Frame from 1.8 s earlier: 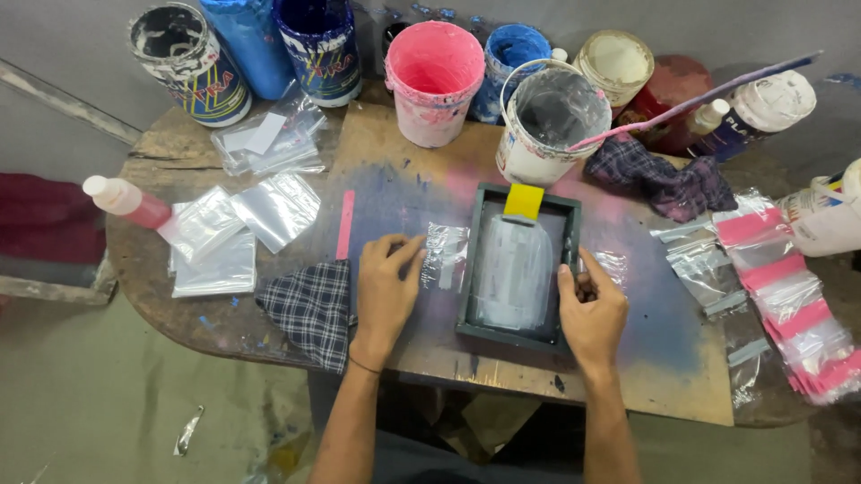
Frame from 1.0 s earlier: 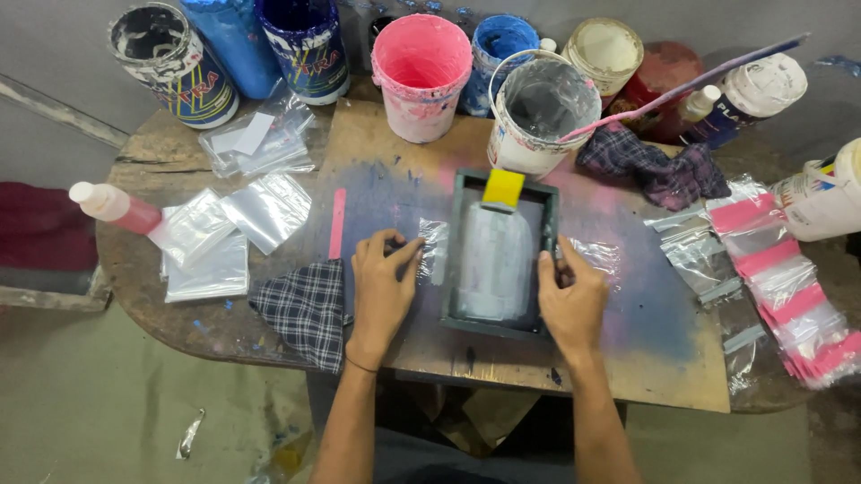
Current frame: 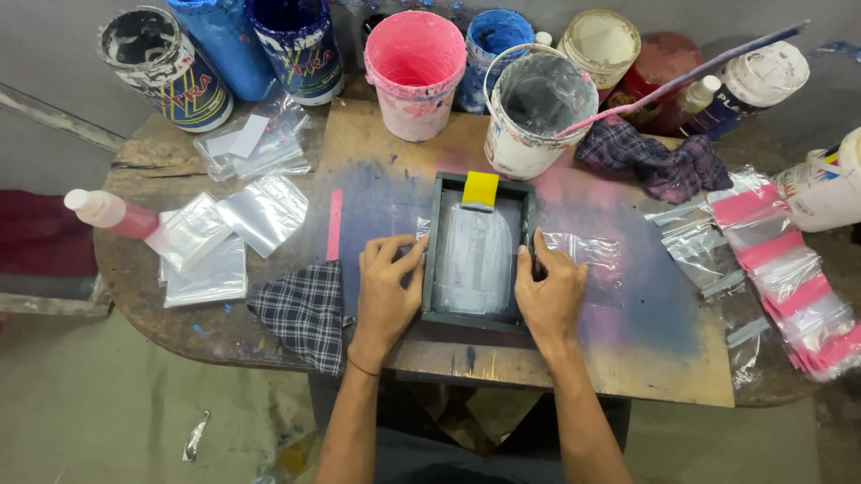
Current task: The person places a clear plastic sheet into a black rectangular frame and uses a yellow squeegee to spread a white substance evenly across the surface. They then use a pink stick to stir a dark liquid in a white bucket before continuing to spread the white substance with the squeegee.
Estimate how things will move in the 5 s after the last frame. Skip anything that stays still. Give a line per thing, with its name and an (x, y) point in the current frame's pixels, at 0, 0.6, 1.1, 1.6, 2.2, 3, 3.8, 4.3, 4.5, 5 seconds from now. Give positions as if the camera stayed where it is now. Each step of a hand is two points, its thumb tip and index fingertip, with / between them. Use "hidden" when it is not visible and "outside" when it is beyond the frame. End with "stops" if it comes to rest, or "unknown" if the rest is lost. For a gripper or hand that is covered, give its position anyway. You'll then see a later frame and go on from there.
black rectangular screen frame: (479, 251) (491, 249) (493, 252) stops
left hand: (419, 263)/(429, 240) (406, 256)/(417, 236) (417, 261)/(424, 247) (417, 261)/(424, 247) (412, 261)/(421, 247) (411, 260)/(421, 246) (413, 260)/(421, 246) (414, 258)/(421, 245) (414, 259)/(422, 247) (477, 298)/(485, 288)
right hand: (521, 251)/(533, 232) (536, 255)/(547, 235) (539, 255)/(549, 234) (537, 254)/(546, 235) (541, 257)/(550, 237) (539, 255)/(548, 234) (539, 252)/(550, 233) (537, 252)/(551, 233) (538, 252)/(552, 236) (526, 205)/(522, 191)

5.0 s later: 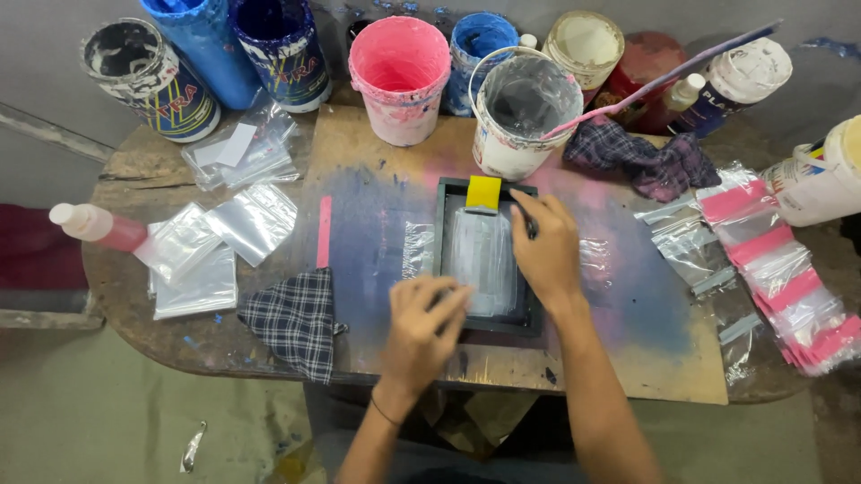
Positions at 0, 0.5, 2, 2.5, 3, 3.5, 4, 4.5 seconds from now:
yellow squeegee: (483, 194) (482, 196) (484, 234) (486, 272) (487, 298) (482, 227) (487, 291) (499, 246)
left hand: (466, 302)/(473, 292) (495, 330)/(496, 322) (483, 333)/(491, 331) stops
right hand: (513, 207)/(509, 192) (490, 195)/(490, 178) (502, 244)/(491, 231) (503, 293)/(490, 274) (507, 308)/(496, 296) (493, 230)/(484, 224) (507, 300)/(491, 293) (508, 249)/(498, 245)

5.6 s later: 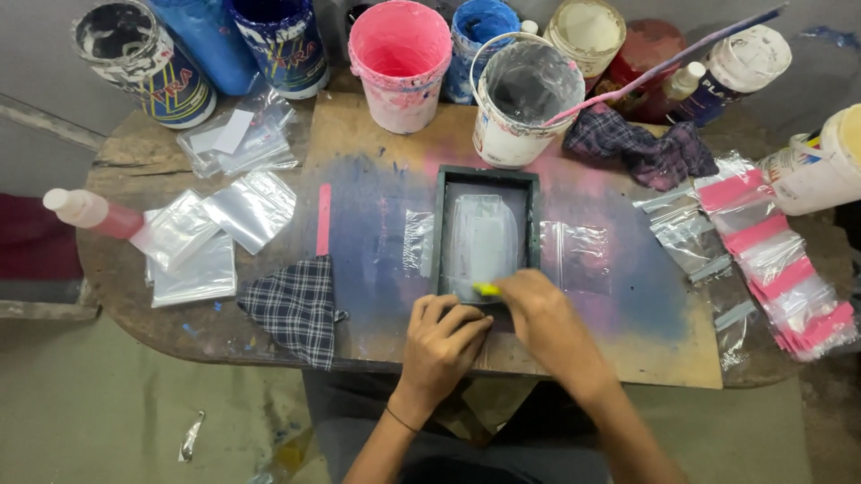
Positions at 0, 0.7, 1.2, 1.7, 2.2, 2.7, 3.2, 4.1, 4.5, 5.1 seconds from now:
yellow squeegee: (488, 289) (483, 242) (487, 285) (483, 216) (484, 285) (493, 208) (483, 236) (490, 208) (484, 223) (485, 281)
right hand: (506, 297)/(489, 288) (512, 254)/(493, 254) (500, 292)/(490, 288) (494, 221)/(483, 217) (499, 309)/(479, 285) (499, 216)/(492, 202) (503, 243)/(487, 243) (506, 210)/(491, 200) (495, 236)/(480, 221) (500, 301)/(481, 282)

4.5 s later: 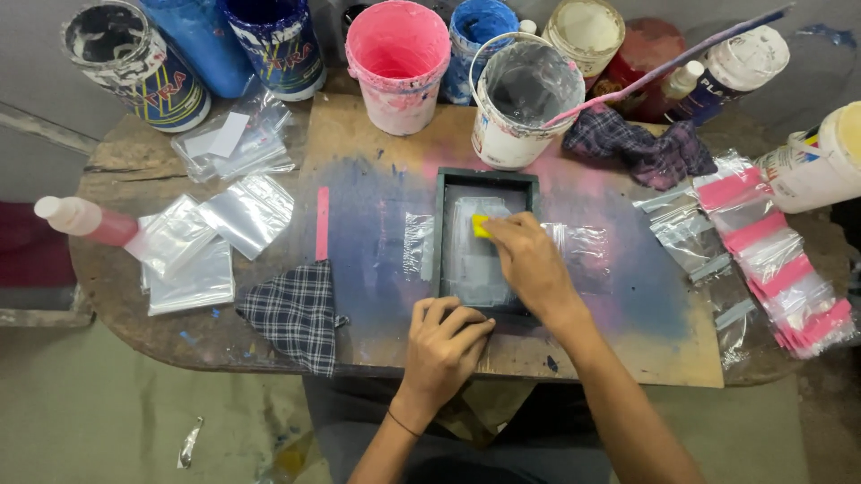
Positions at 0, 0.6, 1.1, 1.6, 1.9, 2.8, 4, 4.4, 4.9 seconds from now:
yellow squeegee: (484, 226) (486, 284) (497, 233) (487, 219) (490, 261) (478, 219) (462, 226) (470, 286) (493, 199)
right hand: (496, 238)/(480, 224) (502, 304)/(482, 285) (509, 240)/(503, 219) (493, 233)/(489, 227) (509, 275)/(490, 265) (500, 223)/(479, 216) (479, 232)/(464, 227) (483, 297)/(472, 287) (505, 203)/(493, 196)

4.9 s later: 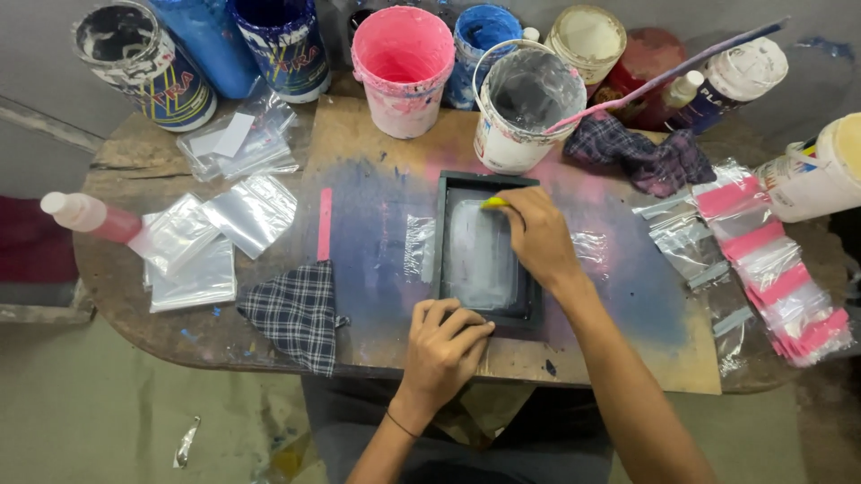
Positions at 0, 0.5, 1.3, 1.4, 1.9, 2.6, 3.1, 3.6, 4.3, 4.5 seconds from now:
yellow squeegee: (494, 203) (489, 244) (489, 213) (485, 219) (486, 259) (490, 295) (490, 208) (488, 251) (486, 287) (487, 289)
left hand: (489, 324)/(488, 329) (489, 322)/(487, 329) (489, 324)/(489, 328) (488, 322)/(489, 328) (489, 324)/(489, 328) (492, 325)/(488, 329) (489, 326)/(489, 329) (486, 322)/(490, 325) (454, 260)/(461, 232) (443, 255)/(448, 213)
right hand: (505, 207)/(493, 200) (501, 254)/(488, 244) (499, 223)/(487, 210) (494, 225)/(485, 214) (501, 278)/(485, 257) (499, 313)/(484, 296) (492, 210)/(488, 205) (504, 261)/(489, 253) (502, 295)/(484, 285) (499, 298)/(485, 288)

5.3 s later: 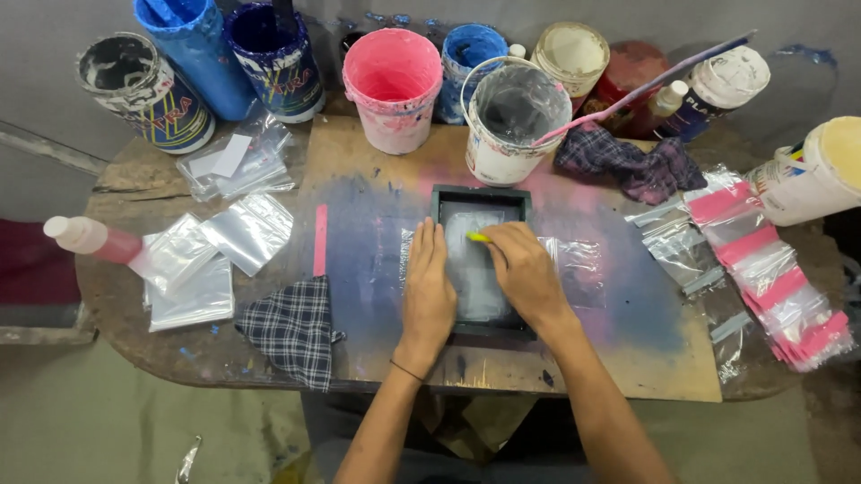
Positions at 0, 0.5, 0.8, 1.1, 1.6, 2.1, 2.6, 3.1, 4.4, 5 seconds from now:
yellow squeegee: (479, 238) (481, 287) (480, 306) (480, 221) (479, 276) (484, 270) (476, 268) (477, 307) (483, 296) (477, 246)
right hand: (490, 243)/(480, 233) (493, 309)/(476, 292) (494, 315)/(479, 304) (491, 228)/(483, 220) (497, 290)/(476, 279) (494, 275)/(485, 266) (488, 283)/(471, 273) (495, 313)/(476, 307) (497, 302)/(484, 294) (489, 255)/(475, 245)

